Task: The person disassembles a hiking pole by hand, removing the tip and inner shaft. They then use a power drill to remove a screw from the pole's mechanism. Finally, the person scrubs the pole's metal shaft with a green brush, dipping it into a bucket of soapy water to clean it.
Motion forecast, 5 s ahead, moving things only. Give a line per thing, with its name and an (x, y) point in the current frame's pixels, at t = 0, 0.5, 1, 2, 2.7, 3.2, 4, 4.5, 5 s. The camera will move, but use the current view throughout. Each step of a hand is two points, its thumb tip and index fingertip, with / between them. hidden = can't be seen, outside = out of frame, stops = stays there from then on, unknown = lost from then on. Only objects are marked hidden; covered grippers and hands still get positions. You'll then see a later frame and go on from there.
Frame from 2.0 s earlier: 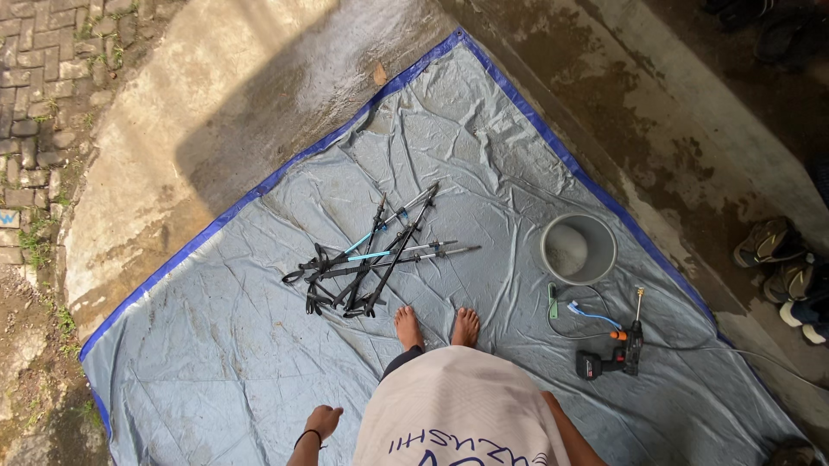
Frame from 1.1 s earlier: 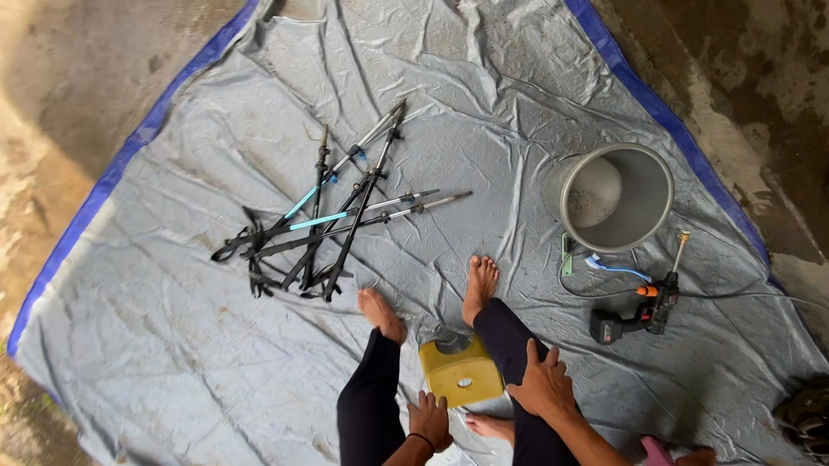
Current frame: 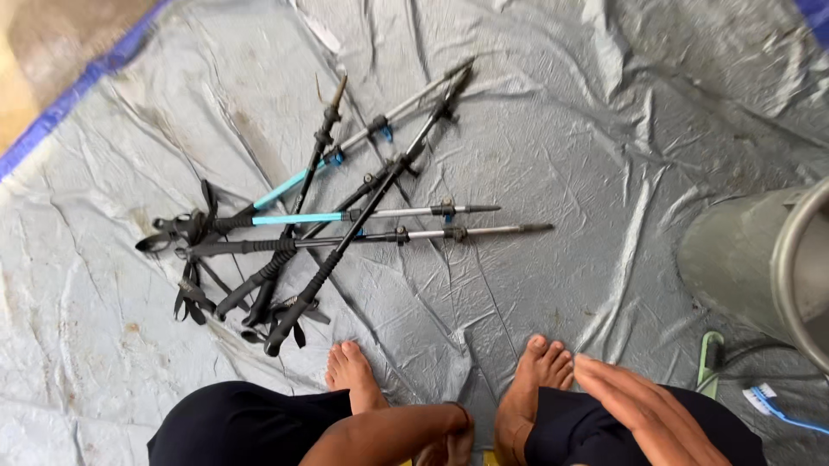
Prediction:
black hiking pole with muddy tip: (298, 203) (298, 203) (425, 221) (433, 274) (430, 278) (436, 268) (443, 281) (463, 271) (523, 282)
black hiking pole: (367, 211) (367, 211) (367, 211) (477, 286) (474, 287) (491, 299) (463, 258) stops
blue and silver hiking pole: (321, 164) (321, 164) (435, 220) (462, 284) (464, 319) stops
blue and silver hiking pole: (337, 216) (337, 216) (337, 216) (460, 292) (462, 317) (480, 327) (473, 311) stops
black and silver hiking pole: (369, 238) (369, 238) (369, 238) (481, 308) (481, 347) (510, 389) stops
short black hiking pole: (324, 224) (324, 224) (324, 224) (448, 295) (450, 328) stops
yellow plastic stool: (477, 461) (464, 444) stops
left hand: (473, 380)/(486, 421) (468, 224)/(464, 221) (445, 216)/(425, 205) (456, 282)/(463, 249) (479, 265)/(464, 258) (473, 291)/(465, 284) (490, 278)/(478, 265) (507, 253)/(494, 265) (556, 266)/(548, 273)
right hand: (551, 444)/(562, 358) (524, 375)/(528, 326) (543, 407)/(548, 365) (529, 444)/(541, 405) (537, 450)/(542, 407) outside/(552, 427) (543, 401)/(543, 362) (530, 282)/(548, 272) (562, 256)/(566, 244)

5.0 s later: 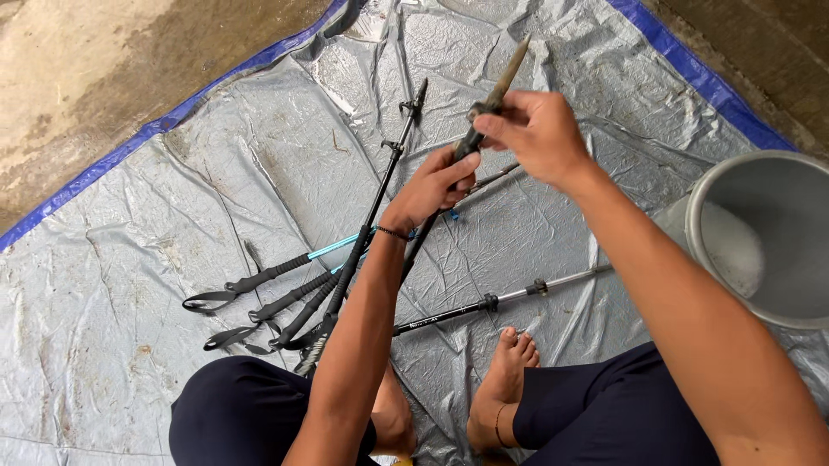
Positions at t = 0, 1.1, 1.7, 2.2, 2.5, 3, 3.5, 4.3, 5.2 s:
black hiking pole with muddy tip: (443, 188) (459, 205) (454, 216) (434, 210) (441, 207) (483, 206) (471, 189) (455, 204) (455, 205)
black and silver hiking pole: (453, 313) (453, 313) (453, 313) (453, 313) (453, 313) (460, 326) (393, 256) (370, 250) (370, 250)
left hand: (477, 150)/(473, 171) (478, 146)/(481, 174) (518, 179)/(498, 155) (481, 136)/(489, 134) (458, 135)/(481, 157) (437, 326)/(428, 335) (388, 272)/(386, 270) (451, 135)/(472, 155) (502, 151)/(497, 176)
right hand: (476, 125)/(479, 119) (516, 72)/(501, 61) (499, 96)/(498, 101) (489, 92)/(477, 115) (485, 86)/(472, 108) (572, 37)/(551, 58) (576, 37)/(557, 51) (523, 72)/(510, 84) (537, 74)/(508, 98)

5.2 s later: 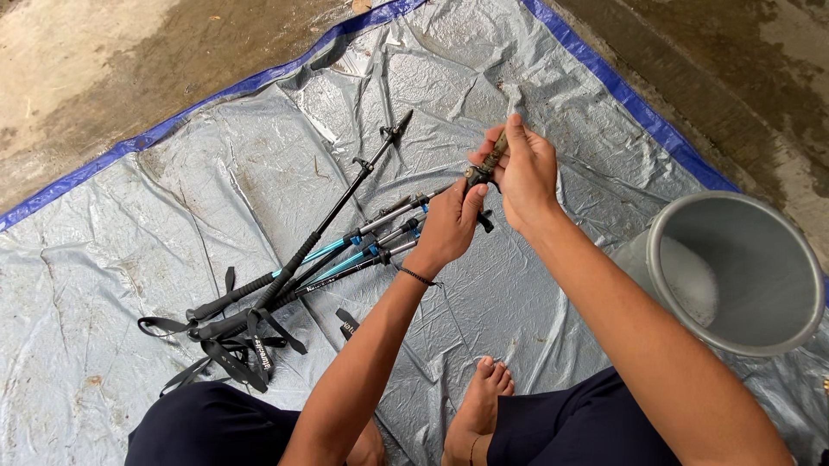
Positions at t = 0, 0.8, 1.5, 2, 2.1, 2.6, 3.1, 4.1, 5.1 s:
black hiking pole with muddy tip: (438, 230) (437, 242) (449, 254) (445, 261) stops
left hand: (483, 182)/(477, 205) (476, 194)/(468, 225) (489, 198)/(504, 213) (480, 212)/(464, 208) (474, 212)/(459, 207) (467, 215)/(452, 209) (471, 217)/(453, 211) (475, 218)/(456, 214) (452, 235)/(464, 199)
right hand: (515, 114)/(488, 134) (514, 109)/(517, 155) (525, 96)/(531, 144) (462, 162)/(490, 181) (469, 181)/(482, 201) (470, 198)/(467, 207) (473, 197)/(468, 216) (471, 204)/(478, 206) (475, 196)/(475, 201)

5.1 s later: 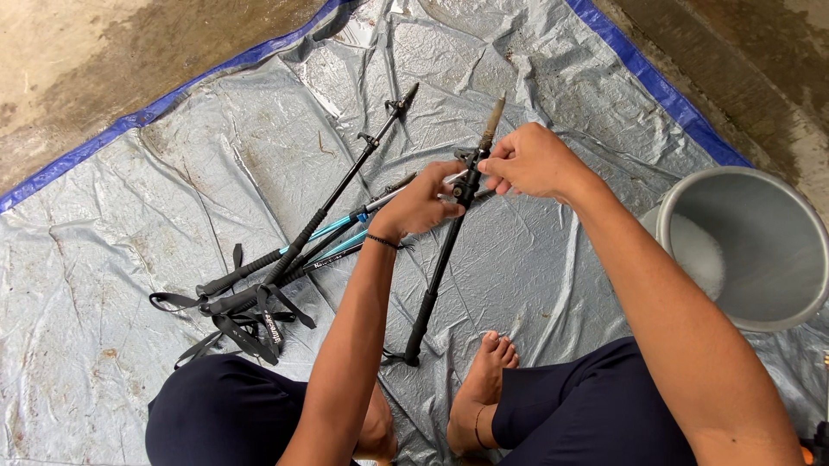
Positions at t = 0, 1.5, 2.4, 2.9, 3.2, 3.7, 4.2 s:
black hiking pole with muddy tip: (452, 236) (451, 225) (453, 230) (453, 222) (450, 221) (390, 219) (382, 262)
left hand: (462, 210)/(475, 174) (482, 203)/(437, 199) (476, 210)/(458, 177) (495, 163)/(477, 165) (496, 151)/(476, 156) (443, 168)/(421, 183) (445, 260)/(413, 263)
right hand: (487, 170)/(486, 176) (471, 187)/(472, 189) (474, 164)/(479, 156) (460, 98)/(460, 114) (470, 92)/(456, 106) (483, 48)/(460, 106) (523, 130)/(498, 187)

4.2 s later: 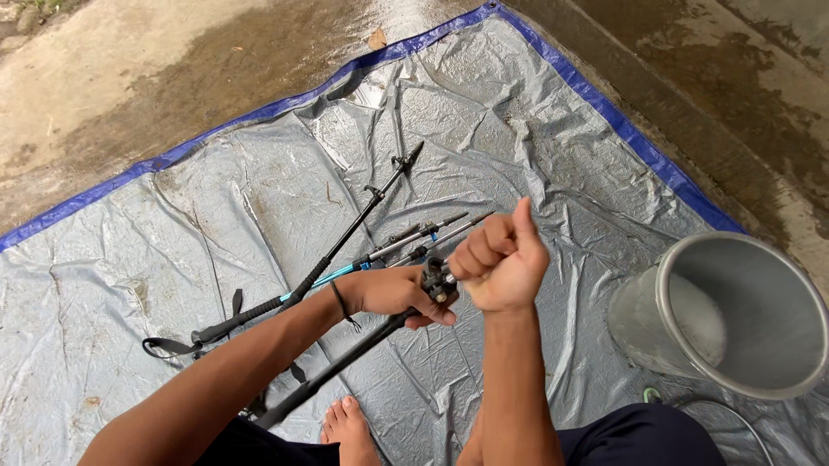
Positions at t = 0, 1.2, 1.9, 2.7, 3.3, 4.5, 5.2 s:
black hiking pole with muddy tip: (395, 321) (406, 326) (416, 304) (425, 311) (433, 311) (488, 280) (482, 286)
left hand: (457, 321)/(425, 323) (474, 324)/(432, 325) (460, 316)/(431, 310) (452, 307)/(438, 306) (458, 321)/(445, 322) (464, 331)/(435, 332) (455, 315)/(433, 317)
right hand: (533, 200)/(509, 251) (593, 196)/(561, 243) (595, 191)/(560, 239) (445, 219)/(466, 257) (515, 225)/(549, 254) (486, 234)/(505, 264) (498, 235)/(521, 261)

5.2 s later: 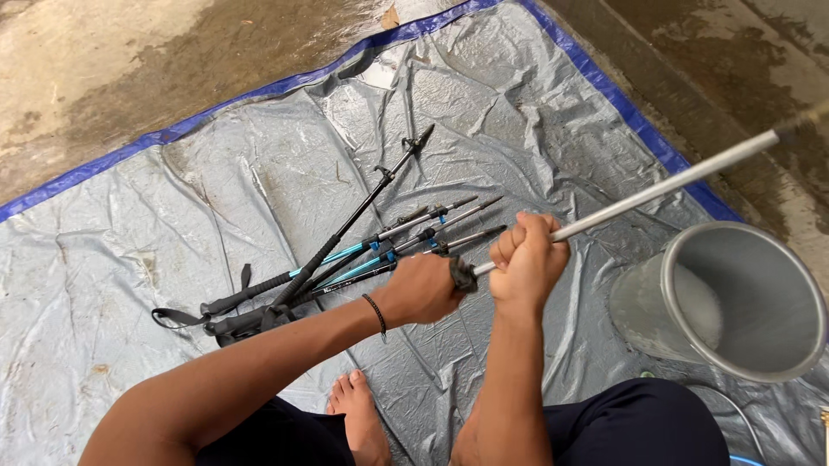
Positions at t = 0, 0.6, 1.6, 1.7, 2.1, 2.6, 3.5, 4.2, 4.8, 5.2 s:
black hiking pole with muddy tip: (499, 264) (487, 255) (464, 258) (468, 259) (463, 260) (465, 258) (469, 254) (462, 263) (454, 267) (476, 255)
left hand: (470, 293)/(447, 294) (455, 288)/(440, 278) (441, 306)/(418, 305) (443, 298)/(422, 301) (444, 305)/(415, 305) (445, 305)/(416, 303) (439, 290)/(416, 285) (428, 303)/(402, 299) (435, 312)/(409, 306) (433, 286)/(404, 284)
right hand: (518, 214)/(540, 240) (514, 208)/(532, 233) (513, 199)/(523, 225) (516, 190)/(525, 223) (535, 189)/(535, 220) (553, 187)/(544, 222) (546, 187)/(551, 220) (553, 198)/(560, 219) (559, 199)/(566, 220) (561, 200)/(572, 223)

